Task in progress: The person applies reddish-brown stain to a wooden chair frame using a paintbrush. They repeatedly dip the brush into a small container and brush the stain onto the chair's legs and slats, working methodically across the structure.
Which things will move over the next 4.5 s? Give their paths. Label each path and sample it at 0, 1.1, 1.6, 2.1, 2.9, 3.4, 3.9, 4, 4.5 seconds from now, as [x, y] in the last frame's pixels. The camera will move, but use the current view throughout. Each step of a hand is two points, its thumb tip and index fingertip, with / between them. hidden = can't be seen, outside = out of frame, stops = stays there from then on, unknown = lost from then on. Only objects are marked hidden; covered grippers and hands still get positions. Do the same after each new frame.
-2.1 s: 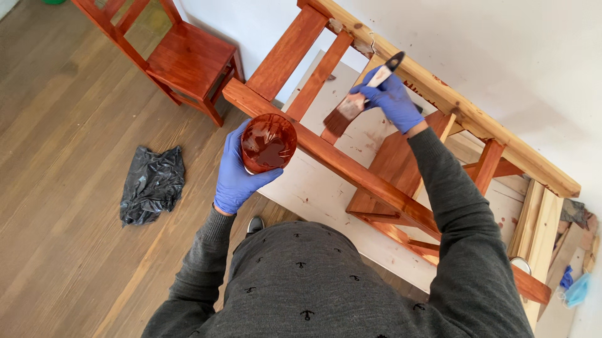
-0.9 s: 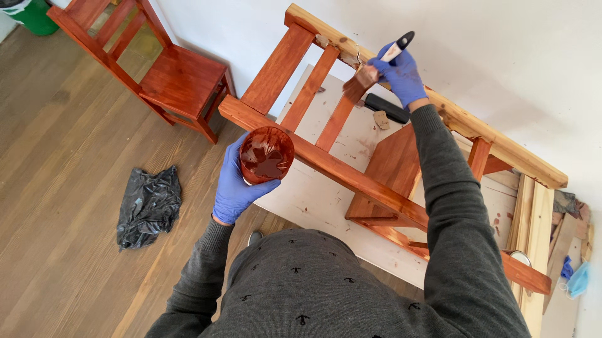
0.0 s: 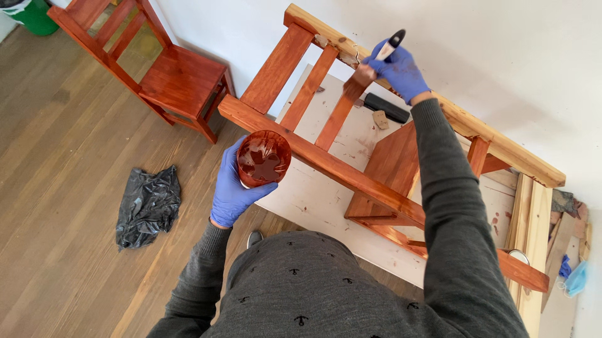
small plastic cup of reddish-brown stain: [263, 159] [288, 142] [310, 116] [301, 124] [277, 105] [260, 95] [254, 92] stops
paintbrush with black-tipped handle: [373, 64] [380, 59] [375, 60] [378, 54] [371, 66] [373, 72] [374, 73] [376, 74] [355, 80]
left hand: [276, 185]/[247, 139] [300, 173]/[276, 119] [325, 144]/[296, 95] [318, 153]/[283, 104] [284, 138]/[268, 80] [257, 128]/[253, 68] [250, 126]/[250, 66] [249, 125]/[249, 64] [248, 128]/[249, 70]
right hand: [362, 67]/[368, 62] [369, 56]/[373, 51] [363, 62]/[365, 59] [366, 54]/[370, 53] [364, 65]/[364, 62] [367, 74]/[366, 72] [367, 72]/[366, 73] [367, 71]/[368, 72] [348, 81]/[351, 82]

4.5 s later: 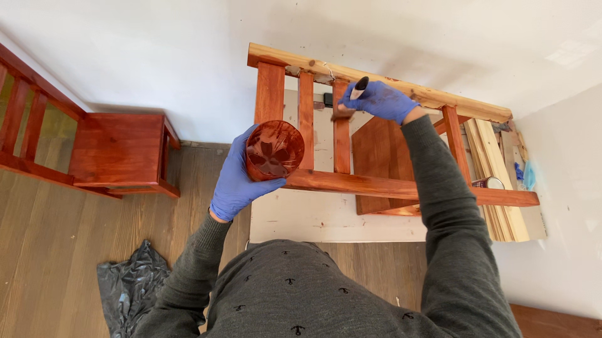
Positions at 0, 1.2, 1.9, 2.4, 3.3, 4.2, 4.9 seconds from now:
small plastic cup of reddish-brown stain: [274, 150] [279, 158] [285, 161] [280, 167] [316, 167] [335, 169] [336, 161]
paintbrush with black-tipped handle: [351, 98] [344, 116] [360, 115] [364, 115] [385, 83] [377, 98] [376, 139]
left hand: [285, 184]/[257, 126] [289, 192]/[262, 134] [294, 197]/[268, 138] [291, 194]/[264, 142] [331, 194]/[298, 145] [356, 189]/[314, 154] [359, 184]/[316, 150]
right hand: [344, 100]/[347, 100] [336, 125]/[339, 125] [350, 124]/[347, 116] [354, 116]/[359, 123] [371, 84]/[379, 86] [370, 104]/[367, 102] [367, 148]/[366, 145]

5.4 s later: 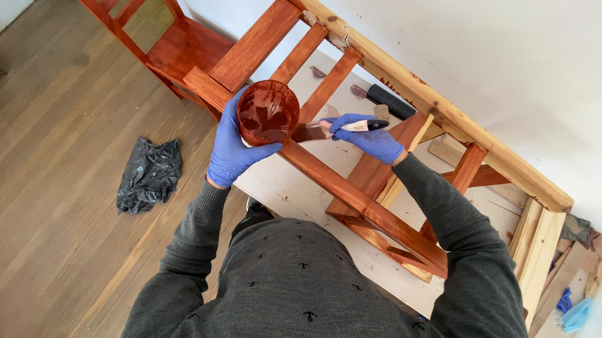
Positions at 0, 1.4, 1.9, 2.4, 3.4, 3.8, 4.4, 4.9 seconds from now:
small plastic cup of reddish-brown stain: [267, 114] [279, 117] [290, 105] [264, 98] [151, 129] [187, 84] stops
paintbrush with black-tipped handle: [340, 129] [369, 95] [363, 92] [354, 115] [293, 99] [322, 42] [281, 88] [306, 55]
left hand: [283, 150]/[250, 89] [292, 153]/[265, 92] [299, 138]/[277, 79] [277, 135]/[250, 75] [163, 159]/[137, 104] [200, 121]/[170, 61] [213, 117]/[178, 57] [209, 116]/[169, 56]
right hand: [325, 135]/[325, 131] [361, 98]/[358, 97] [362, 94]/[360, 92] [346, 120]/[343, 120] [297, 96]/[301, 95] [314, 44]/[319, 41] [276, 92]/[275, 88] [297, 57]/[299, 55]

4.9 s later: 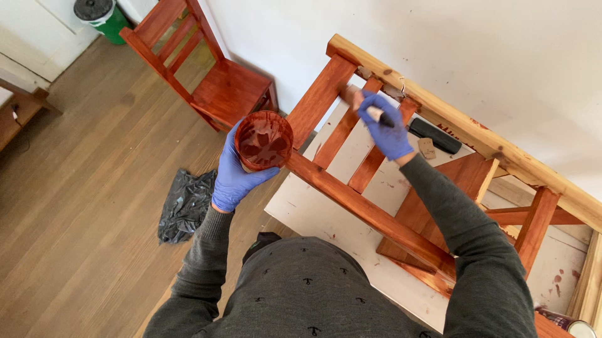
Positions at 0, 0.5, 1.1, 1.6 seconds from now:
small plastic cup of reddish-brown stain: [263, 141] [256, 139] [219, 125] [192, 124]
paintbrush with black-tipped handle: [367, 106] [343, 132] [352, 116] [226, 151]
left hand: [281, 171]/[246, 118] [274, 172]/[239, 118] [233, 154]/[206, 102] [198, 154]/[187, 101]
right hand: [358, 108]/[360, 106] [336, 140]/[338, 138] [338, 122]/[338, 117] [222, 151]/[231, 145]

